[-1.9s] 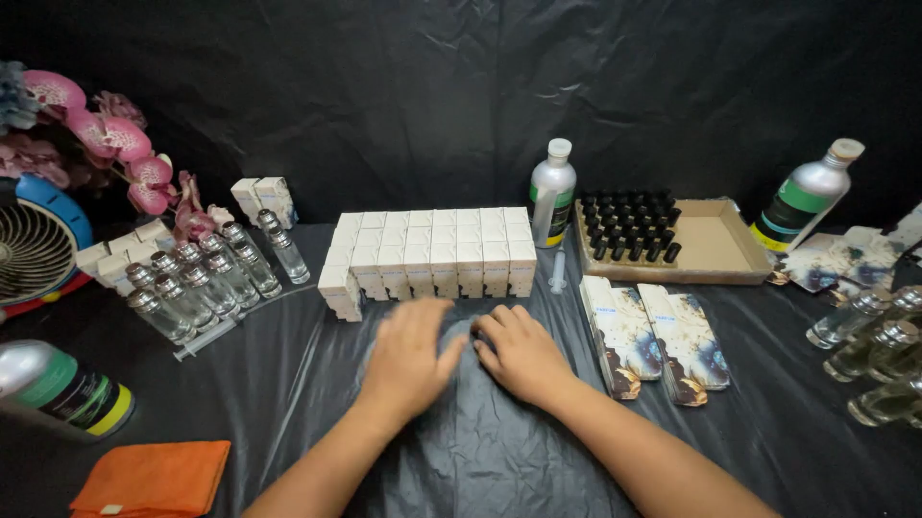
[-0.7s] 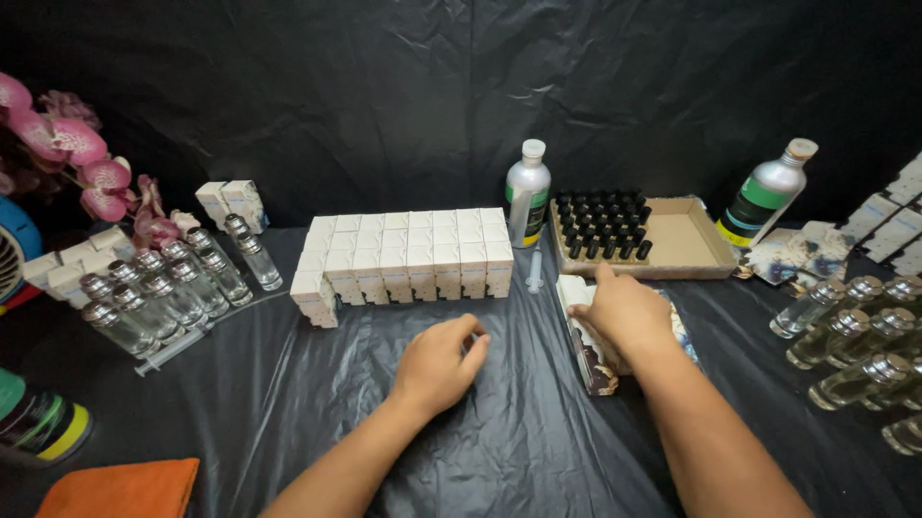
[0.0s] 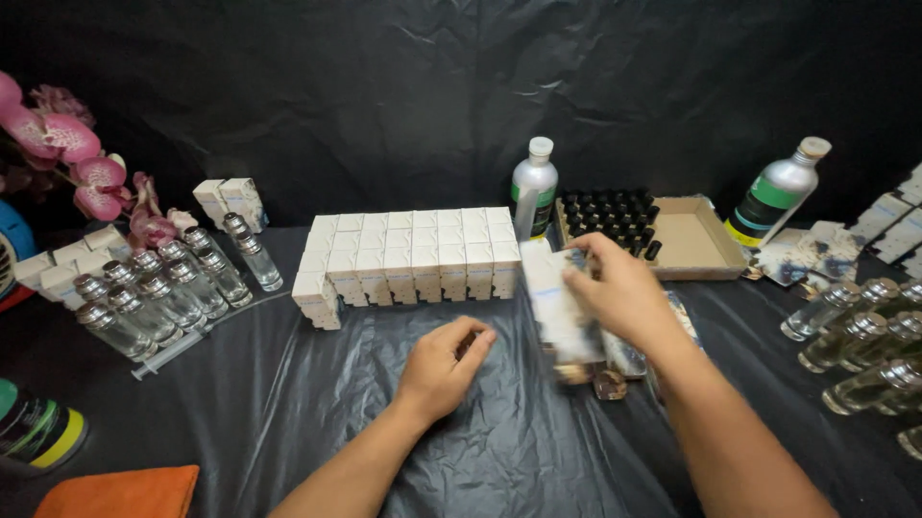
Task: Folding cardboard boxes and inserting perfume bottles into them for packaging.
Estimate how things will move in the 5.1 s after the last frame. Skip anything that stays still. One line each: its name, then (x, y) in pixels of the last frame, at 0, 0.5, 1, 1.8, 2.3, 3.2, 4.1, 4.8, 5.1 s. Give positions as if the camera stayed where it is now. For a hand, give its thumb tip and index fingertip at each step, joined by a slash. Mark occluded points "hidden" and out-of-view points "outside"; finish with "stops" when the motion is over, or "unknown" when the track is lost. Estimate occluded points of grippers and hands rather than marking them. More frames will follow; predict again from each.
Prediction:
marble-patterned perfume carton: (563, 308) (481, 317) (479, 352) (476, 304) (491, 314) (490, 314) (491, 314) (490, 335) (489, 330)
left hand: (489, 335)/(490, 336) (458, 312)/(459, 296) (457, 316)/(495, 353) (483, 331)/(483, 333) (497, 347)/(494, 346) (493, 347)/(492, 343) (494, 345)/(492, 343) (492, 346)/(489, 328) (495, 352)/(491, 329)
right hand: (564, 277)/(565, 248) (501, 289)/(500, 285) (484, 317)/(471, 307) (471, 330)/(474, 319) (489, 311)/(489, 306) (481, 323)/(481, 314) (480, 322)/(481, 311) (489, 311)/(492, 312) (493, 303)/(494, 308)

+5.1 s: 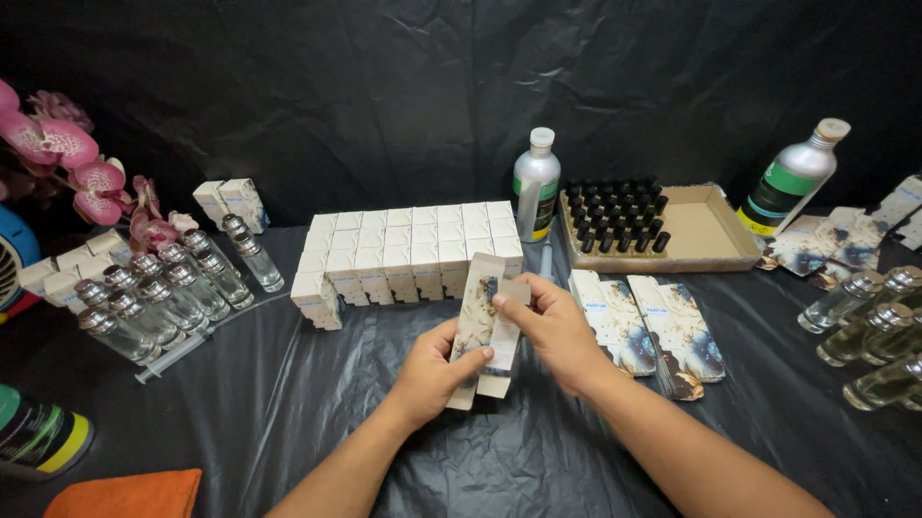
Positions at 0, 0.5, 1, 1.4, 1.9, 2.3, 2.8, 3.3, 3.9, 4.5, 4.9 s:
marble-patterned perfume carton: (487, 328) (492, 315) (486, 289) (464, 320) (485, 280) (482, 287) (481, 294) (493, 312) (503, 330) (503, 350) (489, 337)
left hand: (496, 350)/(493, 326) (496, 349)/(491, 338) (457, 315)/(450, 309) (426, 295)/(422, 293) (473, 329)/(472, 333) (478, 337)/(478, 345) (482, 334)/(485, 343) (488, 351)/(490, 357) (492, 359)/(500, 363) (489, 350)/(478, 344) (482, 339)/(461, 295)
right hand: (492, 299)/(494, 305) (507, 284)/(505, 290) (521, 275)/(525, 266) (480, 362)/(481, 348) (472, 325)/(472, 311) (473, 330)/(475, 321) (475, 329)/(477, 318) (486, 318)/(486, 310) (513, 287)/(506, 281) (527, 286)/(491, 295) (511, 296)/(509, 263)

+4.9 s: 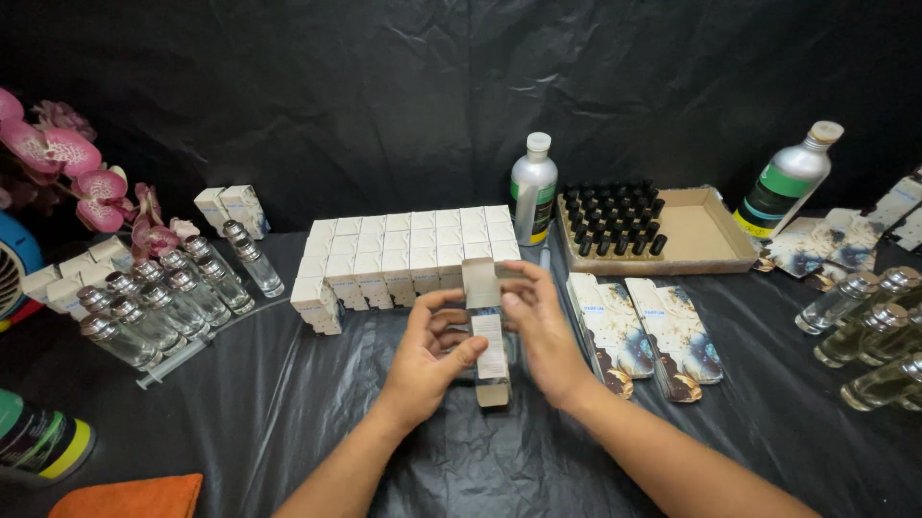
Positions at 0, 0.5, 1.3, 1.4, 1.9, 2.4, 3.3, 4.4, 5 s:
marble-patterned perfume carton: (488, 340) (485, 344) (498, 373) (502, 374) (499, 375) (493, 372) (502, 380) (494, 374) (501, 380)
left hand: (481, 342)/(460, 298) (478, 344)/(458, 287) (500, 367)/(496, 325) (501, 370)/(499, 329) (497, 369)/(501, 328) (491, 361)/(490, 319) (499, 371)/(503, 331) (490, 364)/(496, 326) (498, 371)/(502, 331)
right hand: (510, 299)/(507, 267) (483, 311)/(474, 287) (504, 285)/(493, 283) (497, 296)/(495, 288) (498, 303)/(493, 293) (501, 296)/(491, 281) (494, 304)/(496, 299) (503, 296)/(492, 290) (491, 306)/(496, 301)

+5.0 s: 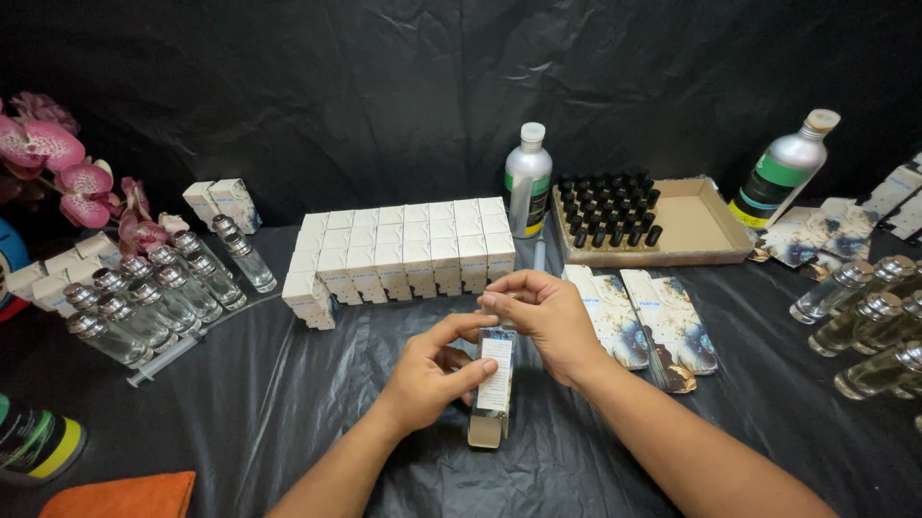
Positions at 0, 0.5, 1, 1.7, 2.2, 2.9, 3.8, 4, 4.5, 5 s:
marble-patterned perfume carton: (494, 374) (486, 366) (482, 356) (480, 353) (464, 334) (455, 306) (478, 332) (482, 333) (478, 340) (495, 359)
left hand: (492, 365)/(495, 324) (483, 358)/(487, 318) (479, 349)/(471, 302) (473, 342)/(465, 304) (454, 321)/(435, 279) (428, 302)/(412, 289) (472, 343)/(449, 281) (476, 344)/(454, 280) (478, 346)/(472, 298) (491, 365)/(494, 320)
right hand: (484, 300)/(489, 294) (494, 291)/(482, 282) (494, 294)/(478, 284) (490, 297)/(471, 289) (470, 344)/(478, 267) (478, 329)/(483, 273) (481, 306)/(488, 269) (478, 302)/(472, 281) (478, 310)/(484, 287) (496, 291)/(488, 290)

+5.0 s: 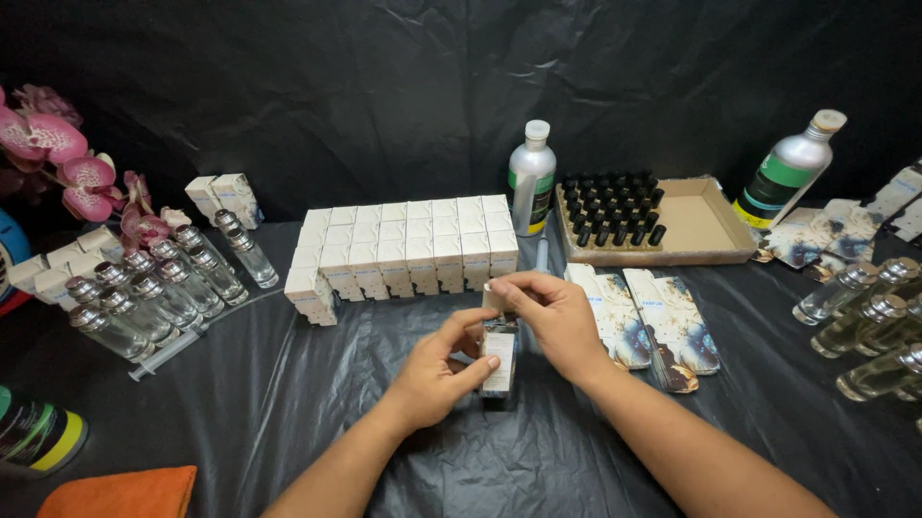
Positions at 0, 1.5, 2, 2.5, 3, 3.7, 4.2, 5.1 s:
marble-patterned perfume carton: (497, 357) (498, 359) (495, 356) (500, 362) (502, 362) (494, 354) (484, 348) (480, 337)
left hand: (493, 363)/(497, 317) (494, 362)/(499, 319) (491, 360)/(497, 318) (495, 365)/(501, 320) (498, 367)/(504, 321) (489, 360)/(494, 315) (480, 357)/(493, 309) (476, 348)/(451, 275)
right hand: (499, 288)/(492, 288) (498, 289)/(493, 280) (513, 289)/(487, 278) (493, 294)/(494, 286) (493, 293)/(495, 289) (515, 290)/(485, 274) (476, 328)/(468, 265) (501, 294)/(487, 260)

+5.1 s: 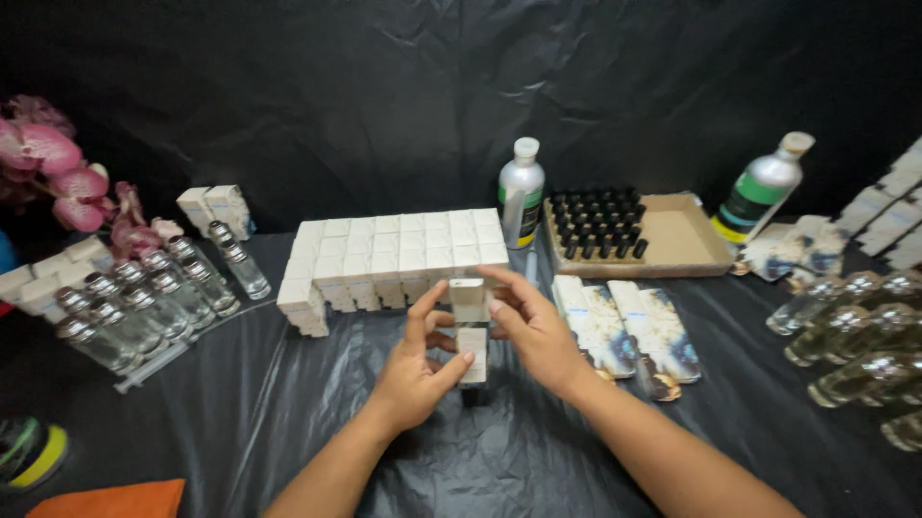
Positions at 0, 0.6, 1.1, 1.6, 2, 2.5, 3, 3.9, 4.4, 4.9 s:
marble-patterned perfume carton: (471, 347) (467, 340) (470, 342) (468, 339) (473, 344) (470, 345) (472, 346) (465, 342) (467, 341) (448, 316)
small black-capped perfume bottle: (637, 214) (637, 214) (639, 218) (658, 186) (482, 276) (471, 300) (469, 307) hidden hidden hidden
left hand: (467, 357)/(443, 286) (461, 346)/(442, 290) (466, 349)/(450, 292) (464, 344)/(447, 292) (468, 349)/(454, 298) (470, 352)/(457, 302) (473, 351)/(457, 301) (465, 346)/(457, 301) (464, 345)/(448, 301) (446, 323)/(425, 281)
right hand: (491, 305)/(478, 271) (585, 234)/(580, 206) (637, 211)/(644, 201) (660, 175)/(671, 169) (500, 263)/(503, 239) (487, 287)/(491, 270) (473, 300)/(477, 283) (467, 299)/(463, 273) (475, 300)/(463, 294) (450, 362)/(465, 273)

